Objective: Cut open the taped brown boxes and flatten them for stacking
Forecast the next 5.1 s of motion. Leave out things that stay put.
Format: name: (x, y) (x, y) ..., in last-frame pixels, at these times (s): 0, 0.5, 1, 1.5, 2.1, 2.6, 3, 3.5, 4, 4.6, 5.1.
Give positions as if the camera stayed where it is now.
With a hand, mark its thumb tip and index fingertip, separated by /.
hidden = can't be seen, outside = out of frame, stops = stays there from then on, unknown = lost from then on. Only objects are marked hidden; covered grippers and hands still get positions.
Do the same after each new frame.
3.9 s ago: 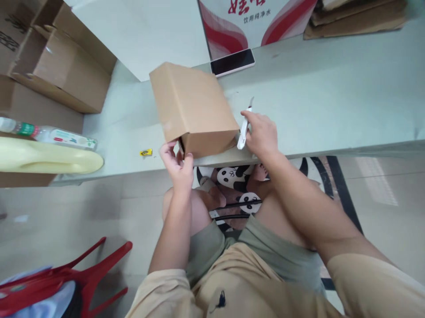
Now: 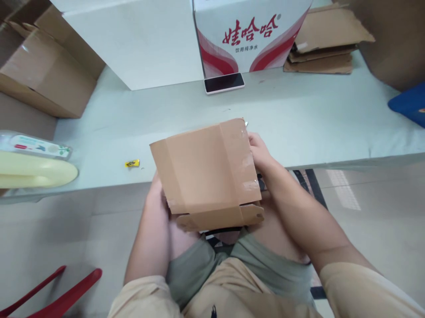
small brown cardboard box: (207, 175) (201, 170) (194, 138) (217, 114) (201, 120) (240, 100) (372, 64) (297, 43) stops
right hand: (228, 147)/(238, 149) (229, 136)/(231, 145) (262, 112)/(239, 130) (256, 120)/(253, 120) (238, 127)/(240, 126) (250, 129)/(257, 134) (346, 126)/(362, 122) (270, 134)/(272, 127) (264, 146)/(263, 137) (183, 119)/(185, 116) (53, 135)/(31, 120)

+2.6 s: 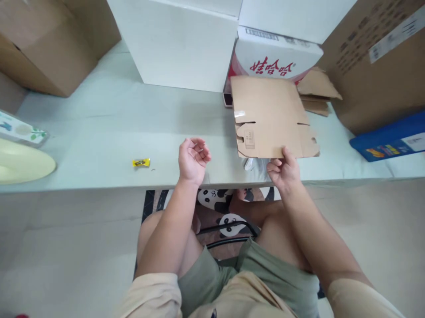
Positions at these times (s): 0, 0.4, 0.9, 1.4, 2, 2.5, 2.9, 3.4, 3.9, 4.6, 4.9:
small brown cardboard box: (272, 117) (369, 113) (311, 87) stops
small brown cardboard box: (45, 49) (45, 49) (45, 49) (45, 49) (45, 49) (45, 49) (61, 59) (140, 70) (232, 141) (209, 157) (205, 161)
left hand: (188, 134)/(201, 142) (188, 134)/(201, 143) (185, 133)/(199, 141) (150, 135)/(165, 142) (97, 150)/(101, 154) (97, 152)/(93, 157) (90, 153)/(88, 158) (85, 152)/(88, 157) (120, 134)/(137, 120) (180, 138)/(173, 125) (172, 135)/(176, 143)
right hand: (282, 143)/(281, 148) (346, 151)/(359, 150) (281, 150)/(281, 144) (274, 159)/(272, 152) (215, 124)/(215, 121) (46, 111)/(14, 85) (22, 77)/(24, 71) (126, 83)/(130, 78) (229, 139)/(235, 141) (256, 145)/(256, 123) (276, 139)/(255, 131)

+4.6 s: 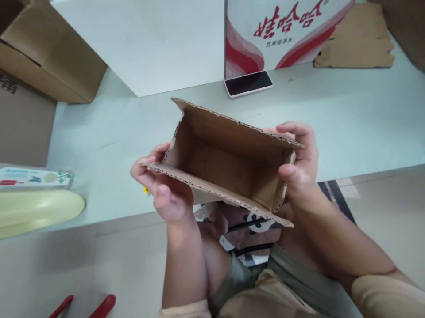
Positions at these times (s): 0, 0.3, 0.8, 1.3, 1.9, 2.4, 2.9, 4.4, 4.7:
small brown cardboard box: (222, 163) (218, 167) (215, 170) (224, 162) (224, 159) (226, 159) (209, 132) (202, 129) (208, 129)
white utility knife: (276, 159) (276, 159) (276, 159) (276, 159) (276, 159) (276, 159) (276, 159) (278, 155) (294, 140)
left hand: (170, 184)/(159, 166) (163, 175)/(173, 178) (160, 186)/(174, 182) (165, 186)/(176, 184) (183, 159)/(177, 152) (191, 153)/(192, 141) (147, 157)/(156, 142) (231, 172)/(233, 158) (239, 169)/(240, 158)
right hand: (282, 175)/(275, 132) (318, 160)/(276, 145) (305, 159)/(284, 147) (283, 139)/(276, 138) (291, 154)/(268, 154) (281, 155)/(267, 152) (268, 148)/(239, 152) (273, 156)/(272, 154) (295, 152)/(292, 133)

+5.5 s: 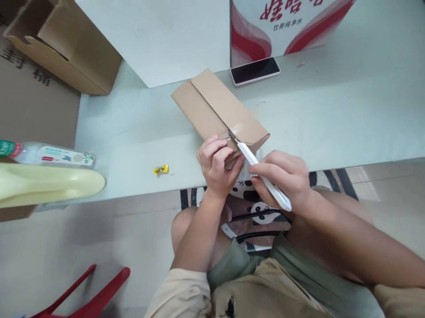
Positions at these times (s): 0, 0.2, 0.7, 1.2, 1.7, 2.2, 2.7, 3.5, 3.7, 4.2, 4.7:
small brown cardboard box: (219, 115) (221, 115) (222, 114) (220, 114) (221, 113) (215, 115) (214, 114) (217, 113) (215, 112) (205, 109) (225, 106)
white utility knife: (262, 173) (261, 172) (284, 185) (264, 175) (262, 168) (282, 126) (282, 128) (284, 124) (290, 127) stops
left hand: (243, 155)/(233, 151) (244, 156)/(235, 150) (245, 155)/(236, 149) (244, 156)/(233, 150) (244, 156)/(235, 151) (238, 156)/(230, 146) (241, 155)/(234, 139) (240, 153)/(233, 153) (237, 155)/(226, 153) (165, 147)/(182, 139) (213, 149)/(208, 135)
right hand: (253, 175)/(247, 176) (252, 171)/(247, 173) (267, 179)/(262, 184) (255, 177)/(250, 177) (255, 168)/(251, 173) (272, 140)/(274, 122) (268, 144)/(276, 131) (269, 143)/(273, 132) (261, 146)/(259, 136) (248, 153)/(237, 135) (254, 147)/(258, 131)

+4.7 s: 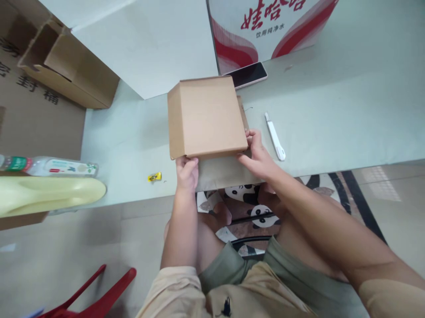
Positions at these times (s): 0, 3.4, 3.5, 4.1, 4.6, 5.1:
small brown cardboard box: (207, 117) (248, 136) (247, 124) (361, 76) outside outside
left hand: (196, 160)/(194, 145) (194, 157)/(195, 145) (182, 156)/(179, 140) (170, 154)/(165, 143) (171, 150)/(169, 141) (144, 162)/(140, 151)
right hand: (238, 155)/(242, 139) (293, 119)/(284, 121) (300, 114)/(287, 117) (379, 140)/(380, 149) (402, 52)/(418, 50) (254, 136)/(249, 120)

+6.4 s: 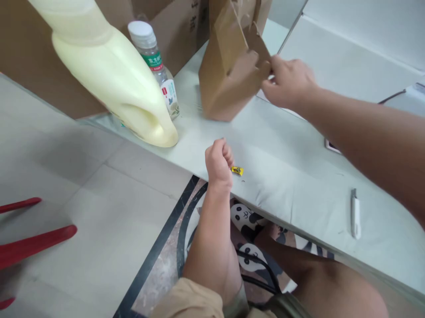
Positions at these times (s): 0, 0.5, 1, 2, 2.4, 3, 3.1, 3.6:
small brown cardboard box: (232, 66) (276, 124) (334, 201) (256, 164) (297, 134) (290, 157) (291, 158) (295, 159)
white utility knife: (355, 215) (355, 215) (355, 215) (355, 215) (355, 215) (355, 215) (355, 215) (411, 227)
left hand: (223, 140)/(217, 158) (286, 142)/(286, 150) (360, 174)/(342, 175) (299, 147)/(290, 143) (332, 168)/(313, 182) (375, 222)/(387, 212) (371, 220)/(383, 211) (376, 221)/(386, 212)

